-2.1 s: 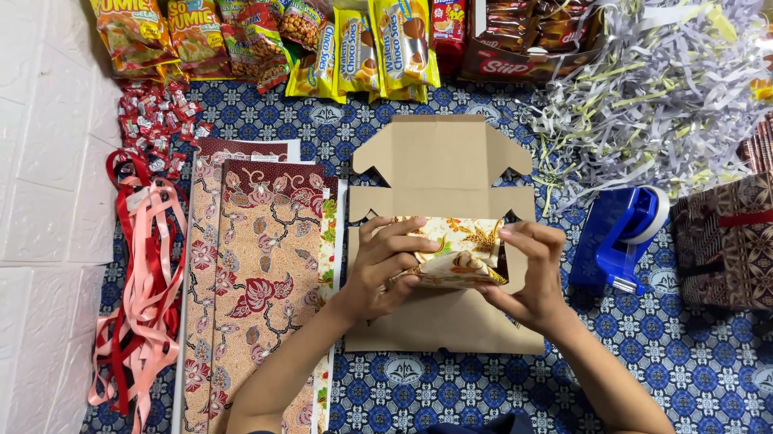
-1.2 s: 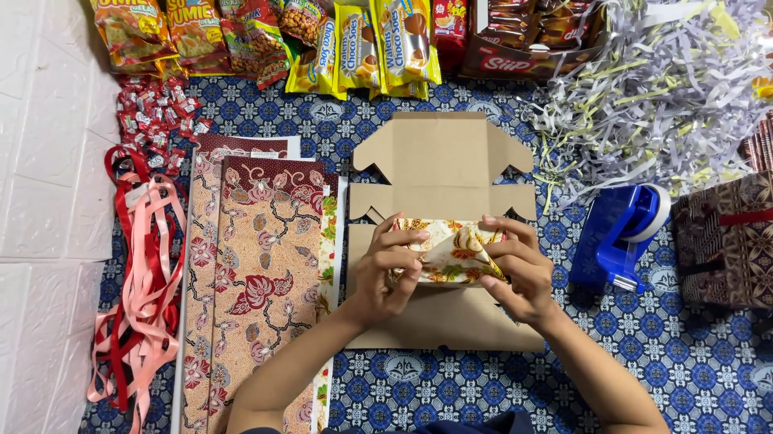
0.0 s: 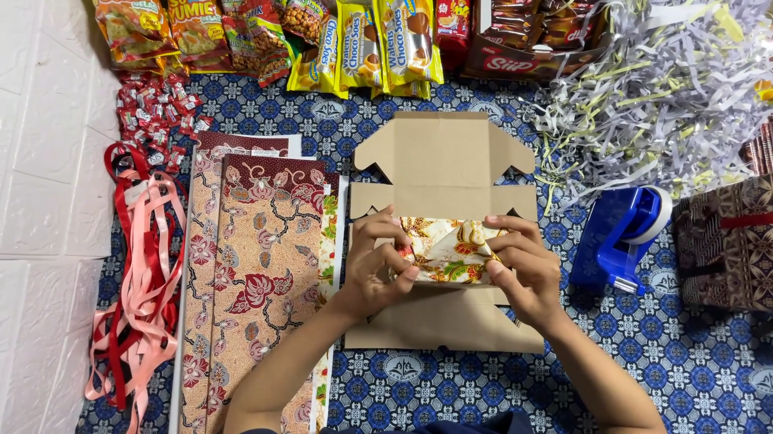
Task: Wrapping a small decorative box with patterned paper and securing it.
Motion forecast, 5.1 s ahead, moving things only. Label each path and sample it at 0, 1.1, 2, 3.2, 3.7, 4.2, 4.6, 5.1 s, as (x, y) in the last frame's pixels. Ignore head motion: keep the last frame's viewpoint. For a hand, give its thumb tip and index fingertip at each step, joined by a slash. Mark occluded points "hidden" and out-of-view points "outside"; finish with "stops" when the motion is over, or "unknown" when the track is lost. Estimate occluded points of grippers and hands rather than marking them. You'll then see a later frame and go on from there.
left hand: (420, 270)/(405, 270) (413, 261)/(442, 244) (413, 262)/(452, 222) (460, 290)/(449, 211) (462, 293)/(449, 223) (465, 295)/(448, 222) (459, 291)/(453, 224) (458, 281)/(455, 208)
right hand: (488, 261)/(486, 274) (490, 254)/(465, 245) (494, 255)/(460, 218) (471, 291)/(454, 216) (467, 292)/(460, 218) (457, 296)/(465, 225) (454, 296)/(463, 225) (455, 288)/(463, 222)

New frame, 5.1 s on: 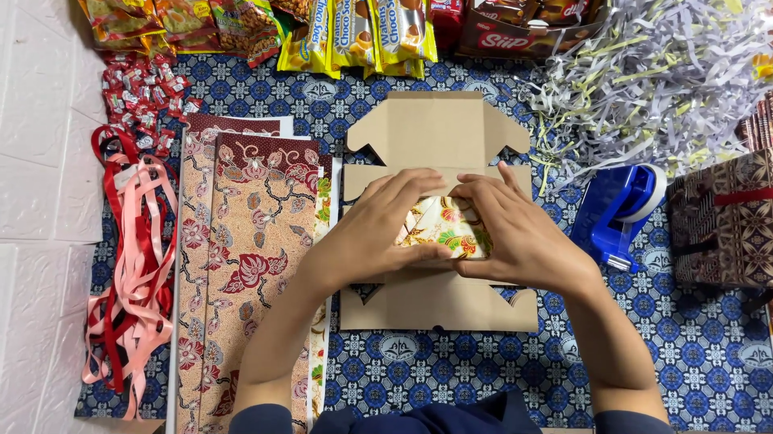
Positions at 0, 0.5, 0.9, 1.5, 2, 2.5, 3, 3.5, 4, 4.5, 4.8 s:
small box wrapped in floral paper: (442, 229) (459, 201) (446, 224) (452, 227) (450, 228) (450, 222) (461, 182) (460, 176) (455, 179) (447, 187) (447, 187)
left hand: (450, 257)/(448, 185) (367, 196)/(378, 161) (425, 251)/(432, 201) (404, 270)/(403, 225) (402, 266)/(409, 237) (403, 247)/(413, 227) (403, 206)/(428, 189) (418, 196)/(427, 177) (424, 200)/(417, 193) (424, 207)/(410, 212) (421, 206)/(427, 180)
right hand: (448, 266)/(456, 199) (492, 226)/(502, 159) (465, 255)/(461, 181) (524, 271)/(505, 224) (499, 261)/(475, 241) (495, 248)/(473, 231) (499, 223)/(485, 189) (508, 205)/(501, 189) (501, 193)/(508, 194) (492, 188)/(488, 195) (497, 187)/(504, 170)

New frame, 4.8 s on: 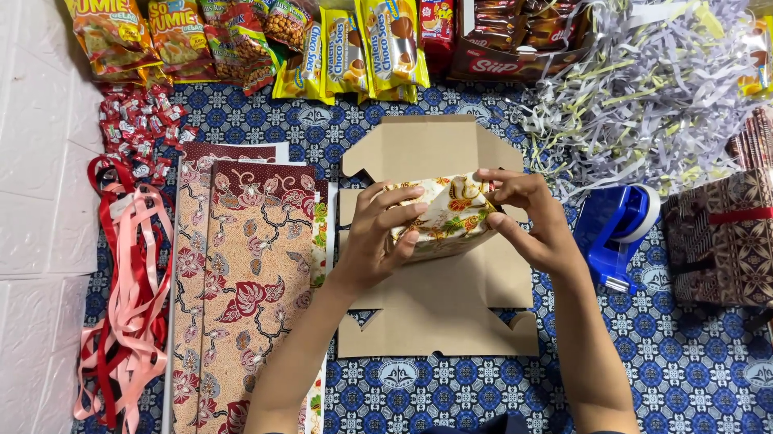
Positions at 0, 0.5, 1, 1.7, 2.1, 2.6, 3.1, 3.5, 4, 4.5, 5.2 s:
left hand: (417, 235)/(422, 209) (413, 228)/(428, 203) (432, 250)/(430, 203) (422, 225)/(428, 208) (421, 224)/(431, 205) (428, 235)/(424, 205) (412, 230)/(423, 207) (411, 234)/(433, 204) (411, 235)/(435, 200) (412, 239)/(434, 205) (419, 243)/(430, 196)
right hand: (492, 215)/(499, 198) (470, 247)/(481, 195) (461, 248)/(468, 192) (457, 244)/(446, 236) (466, 238)/(445, 238) (471, 221)/(448, 217) (475, 221)/(446, 211) (477, 219)/(441, 198) (478, 220)/(445, 188) (473, 222)/(446, 189) (486, 219)/(454, 184)

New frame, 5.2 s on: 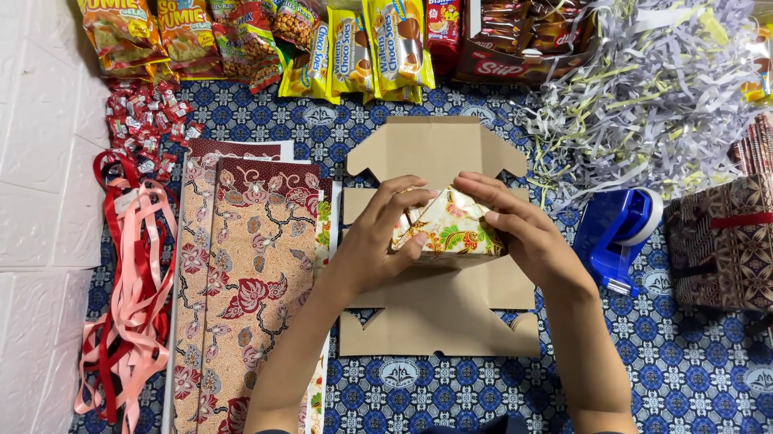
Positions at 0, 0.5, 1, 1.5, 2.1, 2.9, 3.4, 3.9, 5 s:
left hand: (424, 241)/(435, 195) (429, 262)/(421, 197) (408, 263)/(402, 211) (400, 264)/(398, 210) (404, 258)/(404, 225) (423, 249)/(413, 224) (424, 243)/(413, 225) (425, 237)/(413, 207) (424, 228)/(437, 221)
right hand: (490, 218)/(459, 183) (509, 216)/(489, 186) (504, 233)/(491, 178) (520, 244)/(507, 229) (490, 262)/(478, 230) (487, 246)/(476, 225) (484, 240)/(477, 226) (492, 233)/(505, 203) (477, 234)/(468, 221)

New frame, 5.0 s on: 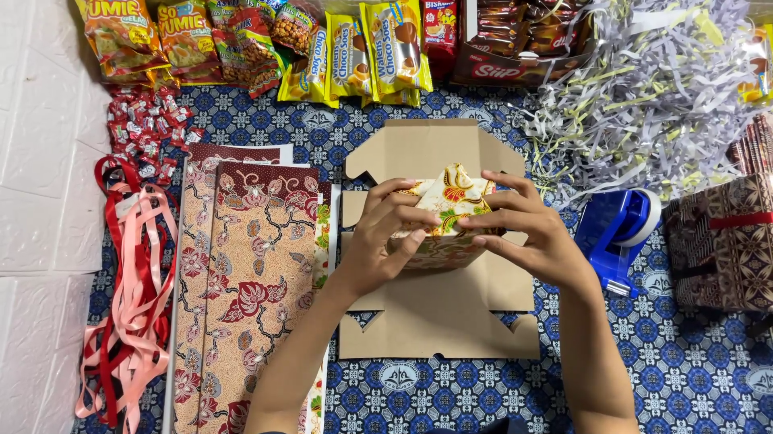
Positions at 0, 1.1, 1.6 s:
left hand: (421, 231)/(434, 223) (421, 252)/(444, 210) (423, 250)/(440, 203)
right hand: (474, 236)/(465, 223) (487, 234)/(454, 214) (485, 241)/(456, 200)

